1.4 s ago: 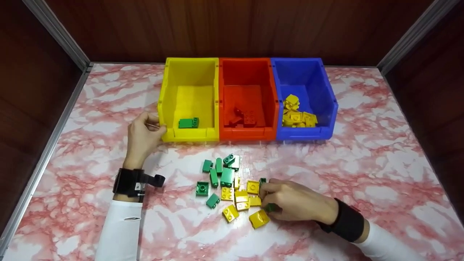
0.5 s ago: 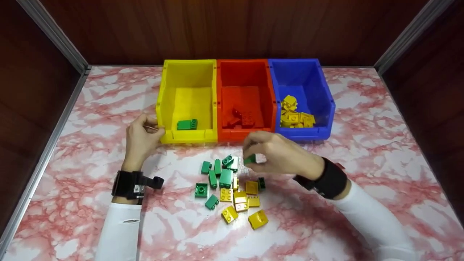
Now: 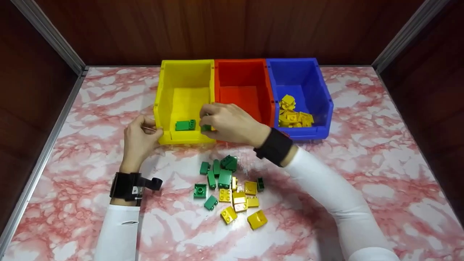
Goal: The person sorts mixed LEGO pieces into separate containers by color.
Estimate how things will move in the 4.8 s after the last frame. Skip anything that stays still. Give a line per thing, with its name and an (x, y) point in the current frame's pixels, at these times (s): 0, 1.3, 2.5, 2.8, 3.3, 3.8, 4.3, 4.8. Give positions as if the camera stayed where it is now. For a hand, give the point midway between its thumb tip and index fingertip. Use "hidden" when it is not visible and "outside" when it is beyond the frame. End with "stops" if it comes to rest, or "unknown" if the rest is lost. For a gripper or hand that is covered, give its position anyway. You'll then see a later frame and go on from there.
small dark green brick: (260, 184) (260, 184) (263, 184) (262, 177) (232, 145) (196, 122) stops
right hand: (206, 129) (199, 132) (262, 188) (260, 181) (231, 147) (202, 121) (193, 120) (190, 124)

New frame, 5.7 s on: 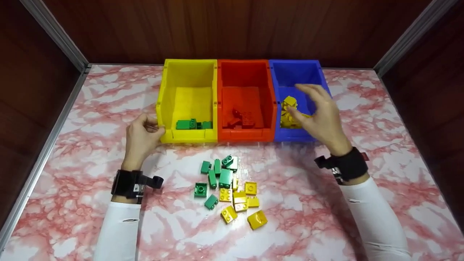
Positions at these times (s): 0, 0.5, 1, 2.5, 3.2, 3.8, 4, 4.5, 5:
narrow green brick: (227, 160) (227, 160) (227, 160) (227, 160) (231, 159) (224, 148) (210, 134) hidden hidden
left hand: (164, 124) (165, 124) (165, 124) (201, 121) (239, 158) (231, 148) (217, 137) (191, 113) (195, 113)
right hand: (295, 95) (338, 97) (335, 109) (332, 114) stops

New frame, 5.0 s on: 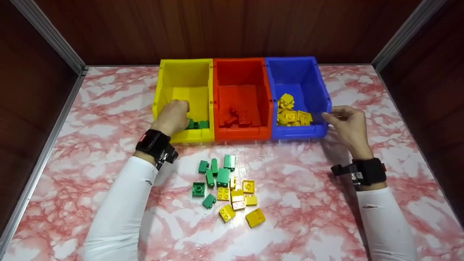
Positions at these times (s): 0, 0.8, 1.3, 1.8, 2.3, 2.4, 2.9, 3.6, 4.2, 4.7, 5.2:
square green brick: (229, 162) (229, 162) (225, 152) (221, 141) (217, 130) (209, 122) (200, 115) (204, 123) stops
left hand: (191, 113) (243, 147) (240, 162) (244, 159) (226, 134) (219, 126) (209, 116) (211, 116) (230, 152) (229, 179) (227, 180)

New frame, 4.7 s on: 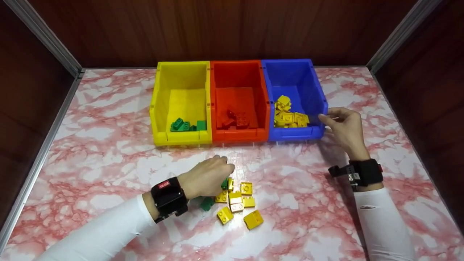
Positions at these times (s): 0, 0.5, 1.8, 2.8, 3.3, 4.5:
square green brick: (225, 183) (226, 183) (201, 111) (199, 111) stops
left hand: (227, 181) (225, 182) (205, 110) (207, 112) (215, 143) (220, 168)

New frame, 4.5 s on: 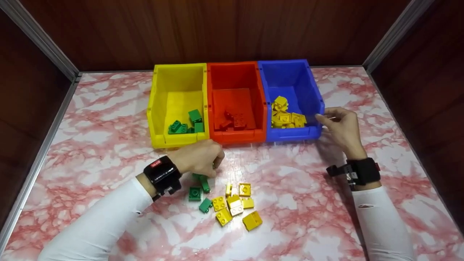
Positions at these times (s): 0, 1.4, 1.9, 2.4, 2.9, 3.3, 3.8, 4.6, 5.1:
small green brick: (198, 172) (198, 172) (198, 172) (198, 172) (198, 172) (198, 171) (196, 165) (178, 115) hidden
left hand: (218, 170) (190, 115) (189, 116) (201, 124) (205, 163) (205, 175) (204, 169) (186, 116) (187, 107)

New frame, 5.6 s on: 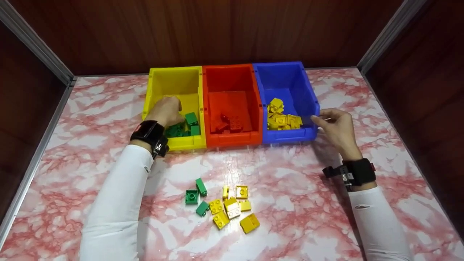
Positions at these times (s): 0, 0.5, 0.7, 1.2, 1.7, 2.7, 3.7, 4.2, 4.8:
narrow green brick: (201, 187) (201, 187) (201, 187) (202, 188) (204, 190) (181, 126) (181, 124) (182, 126) (184, 130)
left hand: (185, 112) (197, 126) (205, 145) (212, 188) (210, 193) (189, 130) (191, 123) (199, 152) (200, 196)

